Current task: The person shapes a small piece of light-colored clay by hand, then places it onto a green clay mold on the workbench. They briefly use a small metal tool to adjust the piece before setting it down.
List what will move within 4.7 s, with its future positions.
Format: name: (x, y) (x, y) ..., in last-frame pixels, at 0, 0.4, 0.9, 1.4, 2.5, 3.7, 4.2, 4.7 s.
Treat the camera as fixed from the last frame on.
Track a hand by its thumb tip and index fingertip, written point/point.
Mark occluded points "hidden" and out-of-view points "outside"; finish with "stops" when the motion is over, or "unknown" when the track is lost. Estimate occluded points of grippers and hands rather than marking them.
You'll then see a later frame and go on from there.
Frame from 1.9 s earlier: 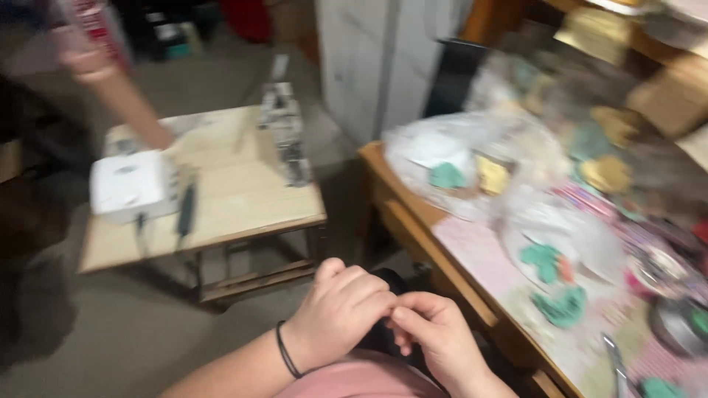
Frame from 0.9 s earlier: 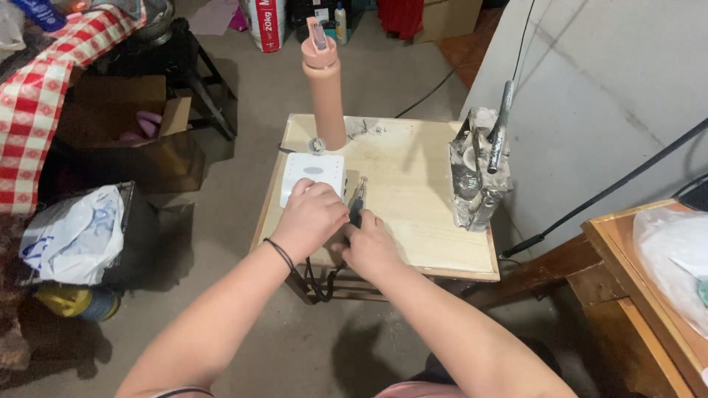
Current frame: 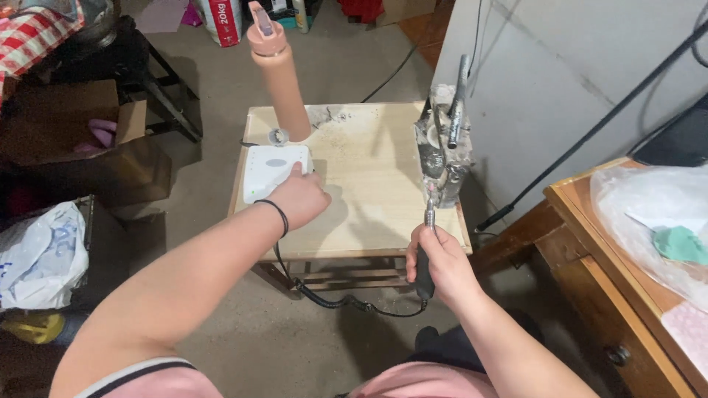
black and silver rotary handpiece with pink bit: (425, 256) (434, 277) (443, 295) (444, 297) (440, 290) (443, 296) (441, 293) (440, 291)
small cream-colored tooth-like piece: hidden (399, 268) (427, 287) (429, 290) (424, 285) stops
left hand: (311, 202)/(314, 204) (401, 271)/(400, 262) (430, 287)/(429, 280) (429, 288)/(430, 282) (421, 281)/(420, 282) (428, 284)/(427, 282) (424, 283)/(422, 280) (422, 283)/(423, 279)
right hand: (421, 228)/(410, 245) (417, 282)/(416, 285) (417, 295)/(438, 303) (422, 293)/(440, 307) (422, 283)/(435, 300) (426, 284)/(442, 308) (424, 282)/(437, 302) (423, 282)/(434, 302)

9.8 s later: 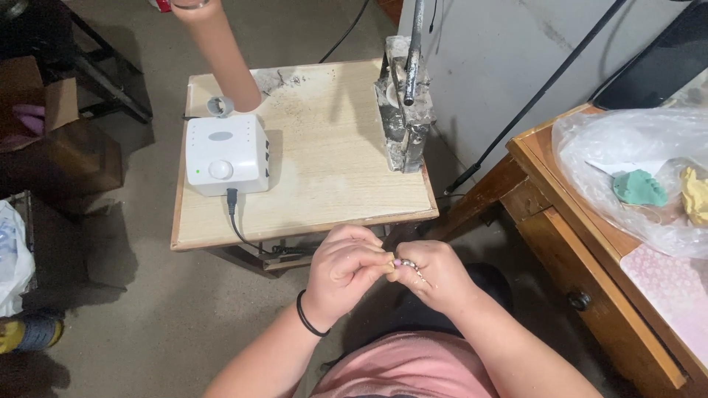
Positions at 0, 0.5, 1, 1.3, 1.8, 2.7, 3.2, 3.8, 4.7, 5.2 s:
black and silver rotary handpiece with pink bit: (412, 264) (408, 265) (409, 265) (407, 264) (405, 266) (420, 258) (424, 271) (415, 288) (421, 280) (425, 279)
right hand: (387, 260)/(409, 277) (385, 263)/(404, 280) (386, 260)/(405, 276) (387, 261)/(405, 281) (388, 261)/(403, 282) (396, 252)/(401, 269) (392, 259)/(393, 268) (398, 251)/(395, 255) (397, 256)/(398, 260) (399, 259)/(403, 266)

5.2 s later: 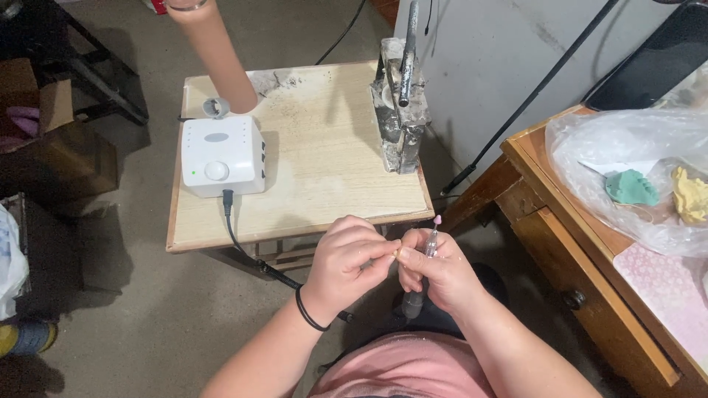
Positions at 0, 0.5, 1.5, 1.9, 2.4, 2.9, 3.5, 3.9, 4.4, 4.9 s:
black and silver rotary handpiece with pink bit: (424, 272) (428, 263) (411, 255) (411, 255) (410, 255) (408, 252) (407, 253) (410, 253) stops

